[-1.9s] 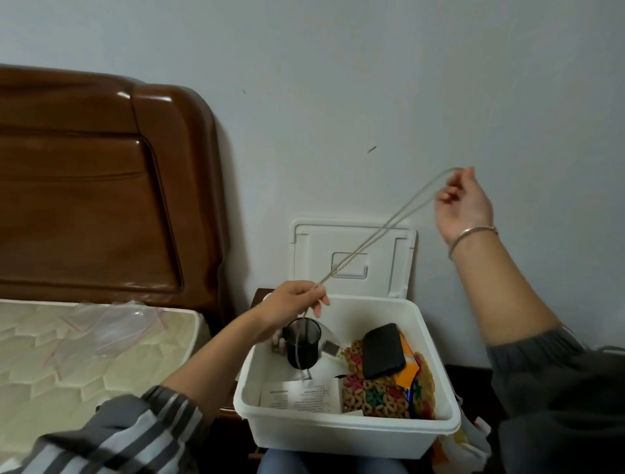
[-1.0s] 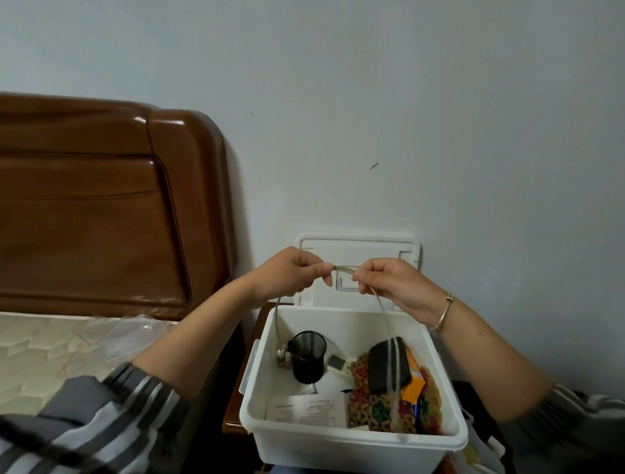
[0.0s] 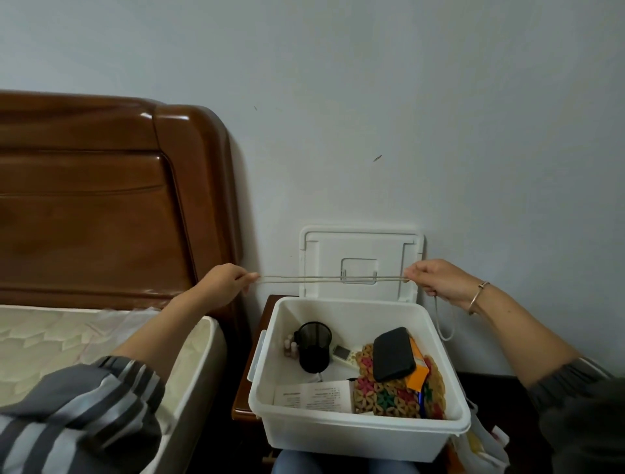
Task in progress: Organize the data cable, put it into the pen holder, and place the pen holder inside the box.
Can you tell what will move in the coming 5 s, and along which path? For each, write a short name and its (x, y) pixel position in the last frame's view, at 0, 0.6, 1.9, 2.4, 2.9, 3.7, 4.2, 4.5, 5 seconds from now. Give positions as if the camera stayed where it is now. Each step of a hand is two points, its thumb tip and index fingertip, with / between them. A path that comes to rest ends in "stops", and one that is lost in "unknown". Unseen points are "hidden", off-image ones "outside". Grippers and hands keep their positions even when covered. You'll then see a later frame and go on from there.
white data cable: (337, 280) (316, 284) (330, 285) (370, 294) (348, 300) (327, 300) (330, 291) (323, 292) (325, 298)
left hand: (257, 272)/(244, 295) (229, 261)/(209, 287) (317, 281)/(320, 299) (335, 315)/(336, 350) (320, 302)/(301, 318) (321, 293)/(297, 303) (299, 286)/(299, 314) (323, 297)/(326, 317) (325, 311)/(324, 330)
right hand: (403, 269)/(401, 283) (403, 285)/(407, 301) (340, 274)/(340, 278) (404, 250)/(415, 263) (385, 290)/(390, 303) (317, 309)/(323, 296) (340, 310)/(342, 323) (327, 311)/(321, 316) (327, 309)/(322, 316)

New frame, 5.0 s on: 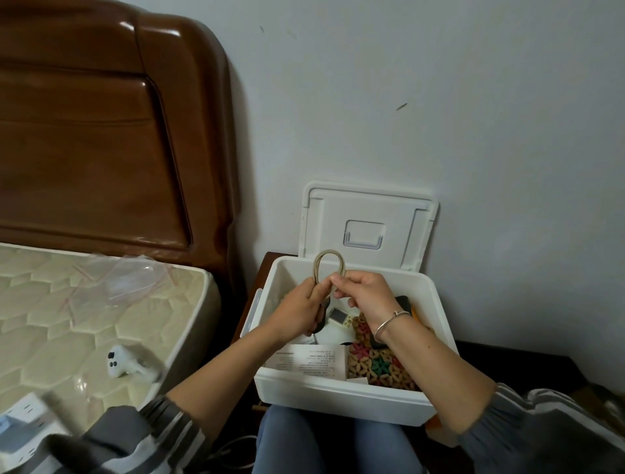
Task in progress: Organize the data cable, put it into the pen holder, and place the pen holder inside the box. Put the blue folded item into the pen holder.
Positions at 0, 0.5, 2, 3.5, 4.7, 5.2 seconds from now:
white data cable: (329, 262) (332, 293) (309, 303) stops
black zip case: (402, 305) (402, 305) (402, 305) (397, 307) (362, 316) (362, 316)
orange and green carton: (412, 345) (412, 345) (412, 345) (412, 345) (410, 318) (404, 315)
left hand: (329, 276)/(326, 296) (320, 311)/(316, 316) (271, 288)/(266, 292) (374, 339)/(388, 307) (423, 342)/(422, 322) (408, 349)/(415, 337)
right hand: (330, 274)/(325, 281) (333, 286)/(327, 296) (296, 286)/(311, 287) (432, 303)/(431, 292) stops

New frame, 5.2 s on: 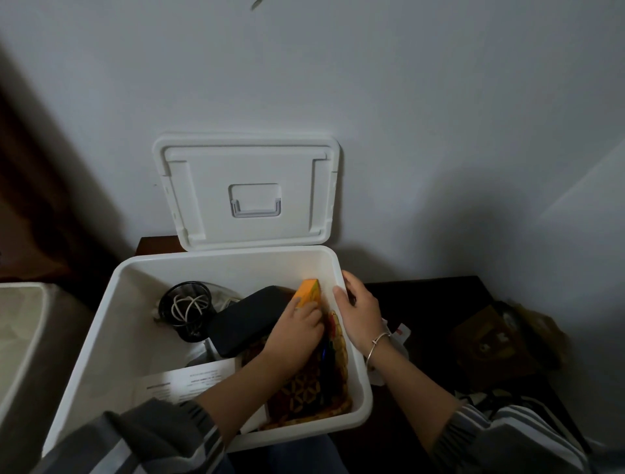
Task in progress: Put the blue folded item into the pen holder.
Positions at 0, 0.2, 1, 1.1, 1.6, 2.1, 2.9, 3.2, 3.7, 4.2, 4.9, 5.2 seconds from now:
orange and green carton: (308, 298) (307, 298) (300, 312) stops
blue pen: hidden hidden (302, 344) (293, 341) (234, 359) (230, 360) (221, 339) (227, 350) (184, 363) (202, 320) (177, 288) (178, 297)
blue pen: hidden hidden hidden hidden hidden hidden (271, 300) (230, 330) (192, 347) (208, 306) (177, 285) (177, 295)
left hand: (314, 339)/(322, 322) (320, 341)/(314, 337) (287, 323)/(278, 324) (270, 312)/(267, 318) (216, 320)/(226, 311) (213, 319)/(222, 319) (172, 334)/(178, 340) (183, 339)/(185, 339) (149, 355)/(153, 356) (124, 339)/(124, 330) (98, 328)/(89, 309) (98, 329)/(89, 310)
right hand: (337, 286)/(336, 269) (336, 287)/(336, 269) (334, 288)/(334, 277) (335, 290)/(339, 275) (313, 397)/(304, 389) (296, 390)/(287, 384) (301, 305)/(306, 301) (264, 332)/(263, 326) (228, 334)/(223, 333) (235, 297)/(234, 292) (186, 267)/(188, 265) (171, 287)/(180, 282)

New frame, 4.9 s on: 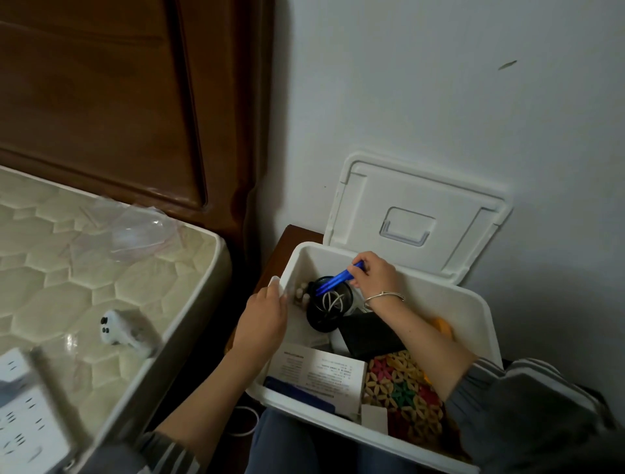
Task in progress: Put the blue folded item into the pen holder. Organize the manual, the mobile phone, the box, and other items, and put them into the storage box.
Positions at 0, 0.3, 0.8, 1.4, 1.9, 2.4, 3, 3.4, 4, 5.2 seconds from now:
black zip case: (371, 334) (371, 334) (371, 334) (371, 334) (371, 334) (371, 334) (371, 330) (364, 329) (400, 296) (320, 321)
white printed manual: (317, 377) (317, 377) (317, 377) (317, 377) (325, 380) (320, 300) (308, 293) (307, 291) (329, 313) (337, 387)
left hand: (284, 290)/(276, 272) (283, 291)/(276, 272) (284, 292)/(276, 272) (323, 354)/(337, 330) (312, 371)/(319, 353) (314, 296)/(310, 290) (300, 290)/(295, 284) (299, 289)/(292, 282) (323, 305)/(316, 294) (331, 330)/(316, 314)
right hand: (352, 266)/(353, 265) (329, 278)/(334, 276) (407, 298)/(416, 279) (480, 348)/(489, 315) (478, 356)/(490, 312) (479, 354)/(489, 314) (397, 349)/(398, 314) (376, 353)/(371, 315) (432, 299)/(427, 286) (437, 348)/(440, 322)

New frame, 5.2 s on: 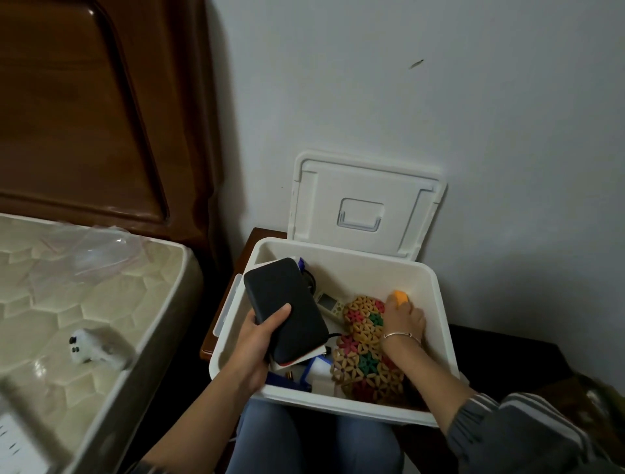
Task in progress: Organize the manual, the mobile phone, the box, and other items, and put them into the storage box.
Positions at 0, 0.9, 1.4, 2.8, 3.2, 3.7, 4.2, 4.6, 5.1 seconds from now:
black zip case: (286, 309) (291, 316) (284, 309) (244, 286) (245, 288) stops
orange and green carton: (400, 302) (323, 302) (290, 298) (220, 284) (221, 285) (224, 284) stops
white printed manual: (301, 359) (307, 363) (295, 357) (249, 331) stops
blue stapler: (285, 382) (285, 382) (285, 382) (366, 313) (396, 321) (400, 314) stops
small white charger block: (331, 382) (331, 382) (331, 382) (331, 382) (331, 382) (331, 382) (279, 376) (284, 359) (381, 316)
left hand: (290, 309)/(279, 300) (299, 300)/(298, 302) (297, 294)/(291, 285) (215, 280)/(231, 281) (218, 282)/(229, 282) (224, 282)/(235, 283) stops
right hand: (393, 317)/(395, 293) (332, 303)/(328, 290) (300, 290)/(291, 279) (365, 303)/(366, 304) (390, 307)/(388, 299) (311, 337)/(308, 320) (288, 378)/(286, 364) (293, 364)/(287, 347) (383, 327)/(389, 300)

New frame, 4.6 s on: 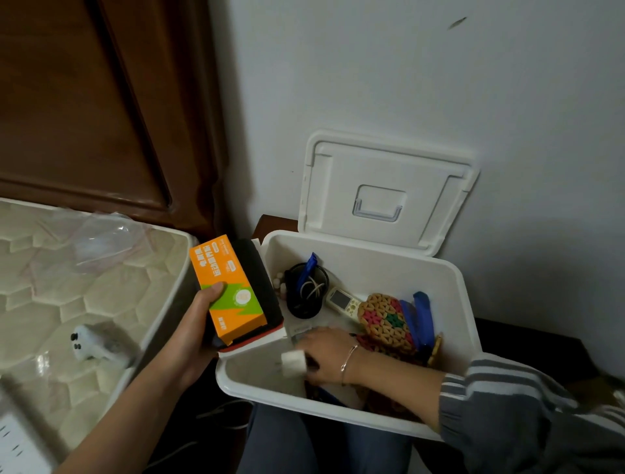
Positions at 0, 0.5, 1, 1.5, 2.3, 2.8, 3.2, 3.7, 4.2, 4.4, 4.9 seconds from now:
black zip case: (252, 289) (256, 291) (240, 299) (282, 292) (284, 310) (283, 310) (282, 311) (282, 310) (280, 309) stops
orange and green carton: (228, 288) (230, 289) (264, 299) (292, 320) (293, 336) (293, 334) (293, 329) (294, 327) (282, 380) (280, 378) (285, 367)
white printed manual: (259, 341) (260, 343) (252, 363) (270, 280) (273, 300) (273, 300) (273, 298) (274, 297) (269, 298) stops
small white charger block: (294, 364) (400, 316) (400, 302) stops
small clear gray packet: (304, 340) (304, 340) (304, 340) (304, 340) (304, 340) (304, 340) (307, 341) (323, 335) (327, 332) stops
left hand: (226, 288)/(240, 283) (229, 286)/(241, 283) (272, 295)/(247, 276) (309, 319)/(268, 275) (302, 343)/(268, 297) (300, 346)/(269, 296) (296, 344)/(270, 293) (290, 343)/(269, 299) (299, 332)/(298, 309) (303, 355)/(306, 320) (282, 382)/(304, 328)
right hand: (304, 369)/(298, 350) (402, 330)/(408, 299) (431, 315)/(462, 287) (447, 319)/(471, 286) (444, 324)/(470, 287) (418, 315)/(417, 282) (319, 359)/(301, 343) (322, 350)/(317, 336) (457, 309)/(481, 279) (452, 312)/(473, 288) (456, 312)/(459, 292)

